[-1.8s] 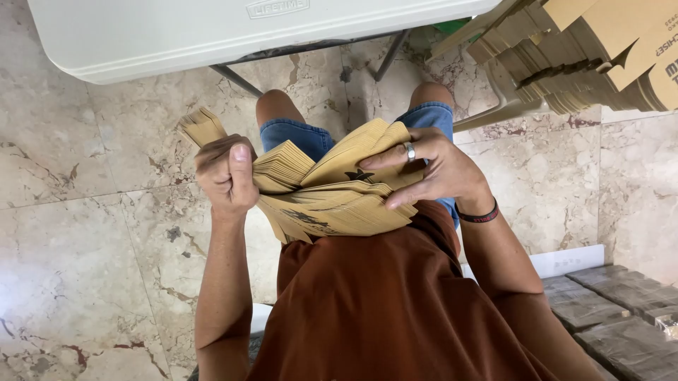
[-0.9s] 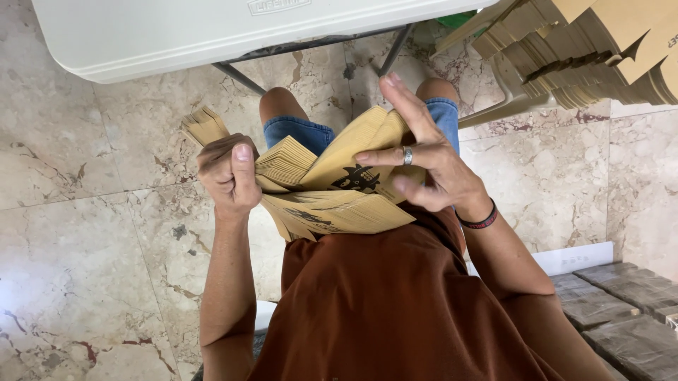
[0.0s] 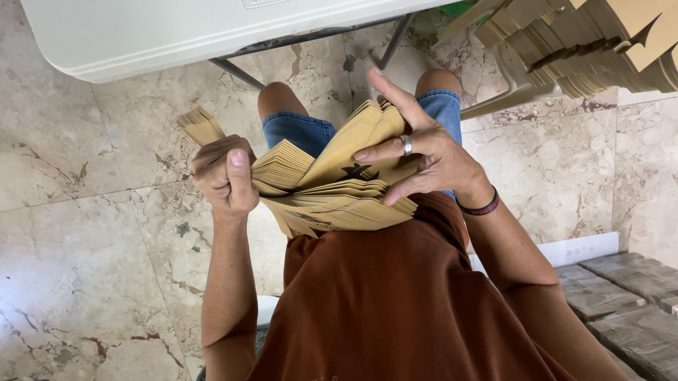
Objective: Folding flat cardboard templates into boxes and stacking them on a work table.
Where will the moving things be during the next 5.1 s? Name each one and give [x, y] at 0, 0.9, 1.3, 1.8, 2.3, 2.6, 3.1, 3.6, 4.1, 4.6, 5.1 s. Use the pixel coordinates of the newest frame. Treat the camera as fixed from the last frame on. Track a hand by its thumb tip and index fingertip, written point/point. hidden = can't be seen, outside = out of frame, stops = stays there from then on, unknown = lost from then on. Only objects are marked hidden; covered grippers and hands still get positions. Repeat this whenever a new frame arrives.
right hand: [384, 204]/[363, 156] [373, 218]/[352, 165] [379, 208]/[355, 163] [366, 159]/[356, 149] [369, 215]/[349, 165] [371, 208]/[349, 162] [363, 182]/[350, 161] [369, 225]/[339, 170] [364, 213]/[341, 170] [368, 210]/[343, 171] [355, 164]/[339, 164]

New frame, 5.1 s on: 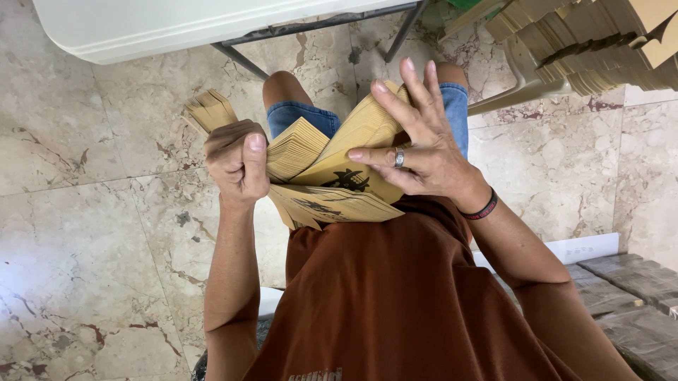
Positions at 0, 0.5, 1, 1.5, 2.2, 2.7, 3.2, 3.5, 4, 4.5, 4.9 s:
left hand: [257, 132]/[252, 169] [256, 133]/[252, 167] [258, 134]/[254, 168] [258, 133]/[255, 168] [261, 134]/[255, 168] [260, 132]/[256, 166] [260, 131]/[256, 167] [263, 137]/[259, 170] [262, 145]/[255, 178] [262, 144]/[256, 176] [268, 136]/[264, 171]
right hand: [364, 153]/[348, 151] [369, 209]/[350, 154] [371, 197]/[353, 152] [368, 172]/[340, 165] [365, 208]/[342, 163] [349, 167]/[333, 163] [353, 225]/[335, 168] [354, 215]/[338, 169] [360, 214]/[338, 174] [353, 184]/[342, 174] [363, 181]/[335, 176]

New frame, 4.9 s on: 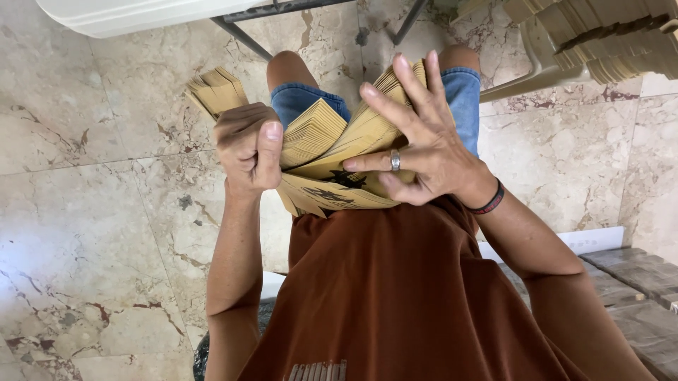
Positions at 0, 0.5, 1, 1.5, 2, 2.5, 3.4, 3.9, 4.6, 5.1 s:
stack of printed cardboard box templates: [323, 155] [321, 153] [323, 155] [323, 153] [341, 118] [355, 121] [343, 146] [357, 174] [361, 165] [404, 176]
thin bunch of printed cardboard templates: hidden hidden hidden hidden [335, 178] [333, 168] outside outside stops
left hand: [275, 119]/[270, 156] [275, 124]/[265, 157] [275, 127]/[264, 161] [275, 126]/[264, 160] [309, 94]/[290, 109] [325, 133]/[304, 68] [319, 125]/[313, 54] [373, 153]/[401, 106] [305, 169]/[296, 137] [243, 168]/[268, 168]
right hand: [372, 169]/[343, 163] [364, 197]/[341, 161] [364, 199]/[342, 166] [360, 176]/[345, 164] [388, 166]/[380, 163] [367, 194]/[377, 193] outside [545, 54]/outside [365, 175]/[318, 128] [412, 174]/[364, 128]

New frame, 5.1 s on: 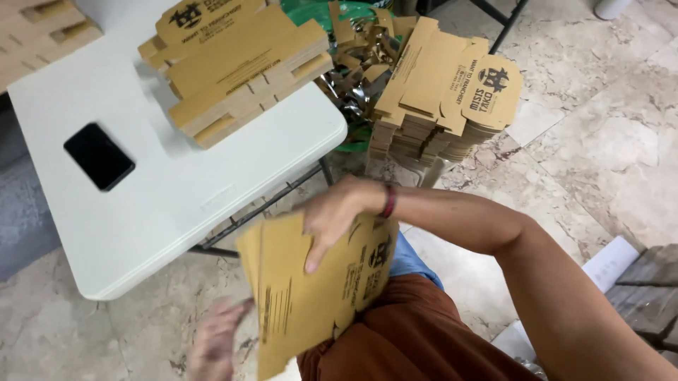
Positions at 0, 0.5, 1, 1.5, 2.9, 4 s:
stack of printed cardboard box templates: [316, 280] [262, 86] [204, 54] [226, 80] [226, 72] [216, 8]
left hand: [220, 332]/[236, 323] [216, 156]/[196, 143] [177, 120]/[140, 98] [196, 147]/[150, 124] [199, 162]/[171, 143] [165, 59]/[142, 28]
right hand: [310, 275]/[283, 265] [319, 71]/[319, 40] [241, 41]/[237, 2] [279, 66]/[303, 50] [321, 91]/[318, 55] outside

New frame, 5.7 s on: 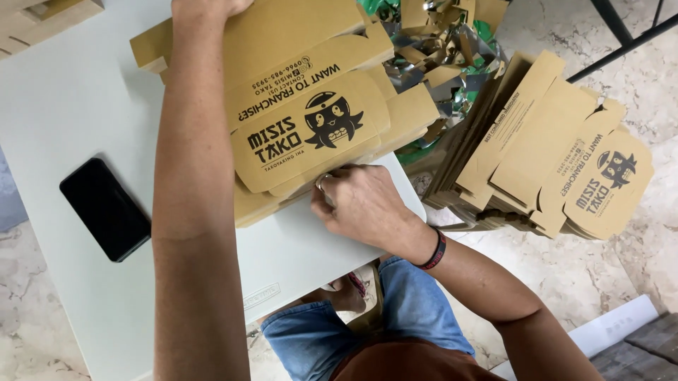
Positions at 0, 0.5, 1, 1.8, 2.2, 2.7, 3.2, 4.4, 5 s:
stack of printed cardboard box templates: [291, 79] [275, 81] [275, 74] [279, 71] [280, 73] [249, 52] stops
stack of printed cardboard box templates: hidden hidden hidden hidden hidden hidden [569, 165] [599, 162] [537, 342]
right hand: [323, 197]/[335, 201] [424, 25]/[412, 30] [368, 37]/[386, 43] [405, 65]/[368, 25] [397, 67]/[373, 19] [547, 123]/[552, 113] [607, 191]/[620, 204] [650, 172]/[637, 163] outside

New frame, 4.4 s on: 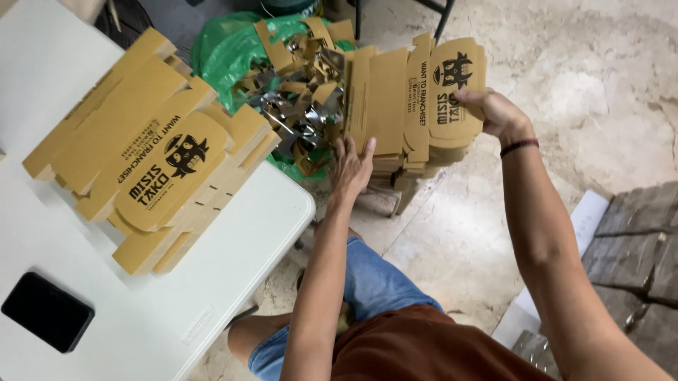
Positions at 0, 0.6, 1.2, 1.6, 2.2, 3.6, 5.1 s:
stack of printed cardboard box templates: [413, 101] [283, 208] [131, 291] [133, 276] [109, 379] outside outside
left hand: [374, 140]/[347, 141] [211, 260]/[107, 261] [129, 341]/[90, 335] [141, 315]/[121, 318] outside outside outside
right hand: [448, 91]/[450, 90] [291, 198]/[341, 140] [84, 312]/[88, 274] [78, 295]/[87, 223] [98, 374]/[95, 341] [266, 352]/[293, 349] [299, 364]/[290, 337]

